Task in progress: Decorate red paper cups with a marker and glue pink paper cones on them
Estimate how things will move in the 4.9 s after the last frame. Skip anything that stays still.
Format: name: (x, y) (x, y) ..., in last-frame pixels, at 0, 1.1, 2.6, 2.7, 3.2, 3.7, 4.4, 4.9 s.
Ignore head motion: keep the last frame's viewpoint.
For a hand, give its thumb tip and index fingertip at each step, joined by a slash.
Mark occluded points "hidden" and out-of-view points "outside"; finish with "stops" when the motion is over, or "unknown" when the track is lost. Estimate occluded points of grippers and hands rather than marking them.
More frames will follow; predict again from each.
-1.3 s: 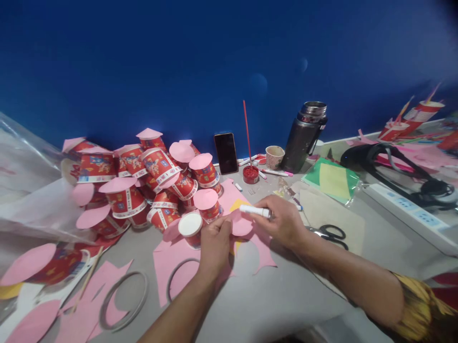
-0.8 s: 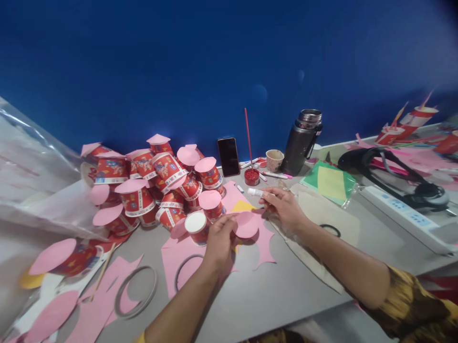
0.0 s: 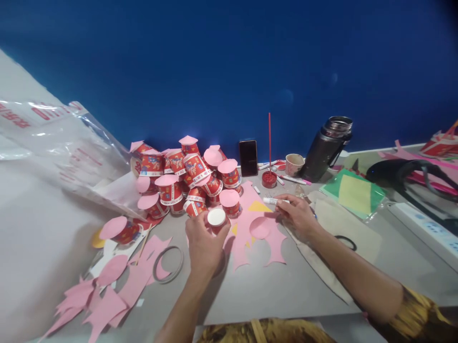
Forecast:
red paper cup: (216, 222) (255, 238) (255, 242) (257, 245) (256, 246) (253, 249) (267, 263) (258, 233)
white glue stick: (271, 201) (276, 224) (279, 229) (277, 227) (277, 235) (292, 244) (288, 239) (291, 214)
left hand: (225, 223)/(207, 212) (264, 249)/(262, 231) (265, 253)/(263, 228) (267, 256)/(266, 230) (262, 257)/(260, 231) (266, 258)/(264, 239) (274, 282)/(276, 249) (263, 244)/(261, 217)
right hand: (276, 199)/(275, 202) (270, 227)/(268, 225) (273, 230)/(272, 229) (273, 226)/(271, 226) (272, 238)/(270, 237) (286, 250)/(284, 246) (281, 241)/(281, 241) (287, 211)/(286, 216)

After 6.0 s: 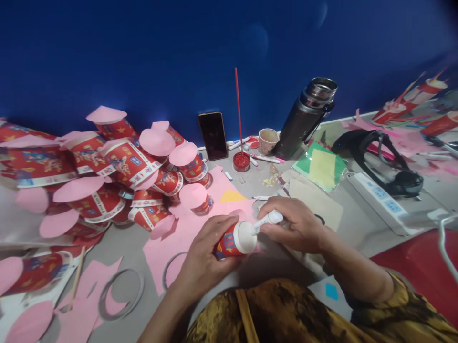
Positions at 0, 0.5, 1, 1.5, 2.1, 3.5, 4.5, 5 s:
red paper cup: (235, 241) (235, 246) (238, 255) (207, 257) (201, 246) (204, 241) (208, 254) (208, 254)
pink paper cone: (236, 220) (236, 220) (236, 220) (236, 220) (236, 220) (235, 223) (202, 254) (203, 241)
white glue stick: (267, 221) (262, 236) (259, 235) (268, 182) (264, 164) (259, 176) stops
left hand: (242, 251)/(240, 219) (250, 269)/(248, 231) (249, 280)/(252, 242) (219, 272)/(214, 238) (212, 254)/(199, 228) (218, 242)/(199, 224) (182, 251)/(183, 264) (190, 244)/(186, 257)
right hand: (258, 225)/(257, 222) (258, 251)/(251, 234) (250, 237)/(250, 234) (270, 186)/(264, 182) (259, 172)/(261, 169) (243, 215)/(241, 206) (223, 248)/(211, 256) (225, 217)/(219, 216)

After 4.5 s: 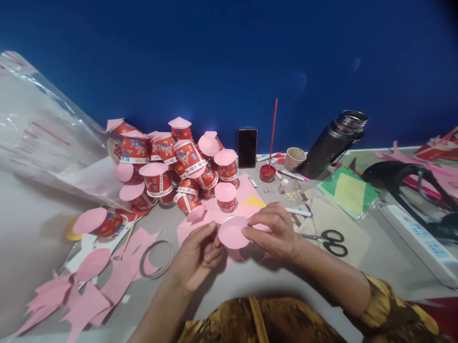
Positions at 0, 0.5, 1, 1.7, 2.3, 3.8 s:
left hand: (221, 225)/(216, 238) (223, 225)/(215, 239) (229, 223)/(220, 237) (233, 227)/(220, 237) (229, 227)/(220, 229) (240, 238)/(217, 205)
right hand: (249, 235)/(240, 238) (250, 214)/(245, 213) (237, 231)/(234, 214) (237, 236)/(234, 215) (236, 236)/(234, 214) (247, 240)/(236, 217)

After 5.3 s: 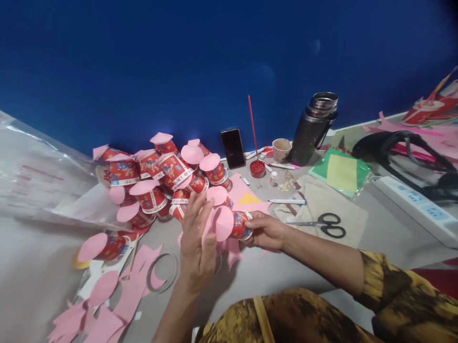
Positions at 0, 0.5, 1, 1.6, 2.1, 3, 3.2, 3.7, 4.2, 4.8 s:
red paper cup: (240, 226) (243, 228) (240, 223) (232, 227) (236, 219) (243, 228) (244, 230) (242, 231) (231, 228) (233, 215)
pink paper cone: (223, 223) (231, 225) (221, 223) (216, 229) (218, 219) (249, 216) (250, 219) (248, 221) (224, 206) (223, 197)
left hand: (212, 233)/(215, 200) (229, 230)/(236, 206) (196, 229)/(195, 202) (211, 224)/(215, 206) (232, 229)/(228, 213) (252, 232)/(245, 214) (252, 234)/(248, 213) (251, 233)/(244, 213) (219, 221)/(234, 218) (224, 210)/(232, 210)
right hand: (245, 225)/(235, 224) (247, 228)/(234, 226) (245, 227)/(236, 225) (236, 238)/(238, 237) (238, 229)/(235, 226) (254, 205)/(246, 201) (247, 222)/(240, 213) (246, 217)/(241, 206) (250, 202)/(252, 204) (256, 216)/(258, 224)

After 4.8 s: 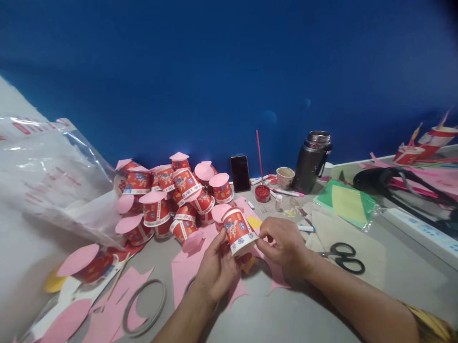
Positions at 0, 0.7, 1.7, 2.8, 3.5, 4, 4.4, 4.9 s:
red paper cup: (239, 232) (245, 242) (253, 248) (247, 244) stops
pink paper cone: (230, 212) (237, 220) (245, 226) (241, 221) (239, 218) (241, 220) stops
white marker with red tip: (286, 192) (286, 192) (286, 192) (282, 179) (279, 181) (286, 209) (295, 239) (294, 246)
left hand: (229, 226)/(238, 228) (245, 241)/(243, 230) (248, 242)/(253, 233) (242, 240)/(248, 233) (240, 237)/(246, 235) (239, 235)/(247, 236) (243, 238)/(250, 233) (245, 238)/(250, 232)
right hand: (263, 235)/(265, 244) (280, 174)/(281, 182) unknown

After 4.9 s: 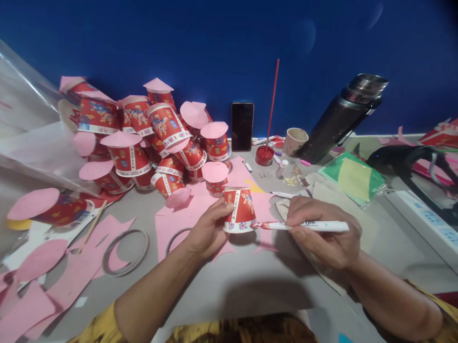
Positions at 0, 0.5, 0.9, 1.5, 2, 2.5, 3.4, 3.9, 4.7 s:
pink paper cone: (237, 186) (236, 185) (233, 187) (235, 187) (234, 184) (234, 184) (231, 184) (231, 186) (227, 181)
white marker with red tip: (302, 226) (306, 222) (310, 220) (304, 226) (309, 218) (309, 221) (316, 218) (322, 212) (320, 208)
left hand: (237, 204)/(244, 198) (234, 202)/(243, 197) (233, 201)/(240, 198) (232, 201)/(241, 198) (230, 200)/(239, 196) (229, 200)/(241, 193) (228, 200)/(239, 198) (229, 199)/(242, 195) (227, 204)/(239, 196)
right hand: (291, 228)/(286, 231) (297, 221)/(292, 226) (298, 220)/(297, 226) (291, 226)/(290, 234) (294, 219)/(294, 225) (293, 222)/(294, 228) (297, 220)/(296, 225) (303, 213)/(302, 213) (296, 209)/(298, 211)

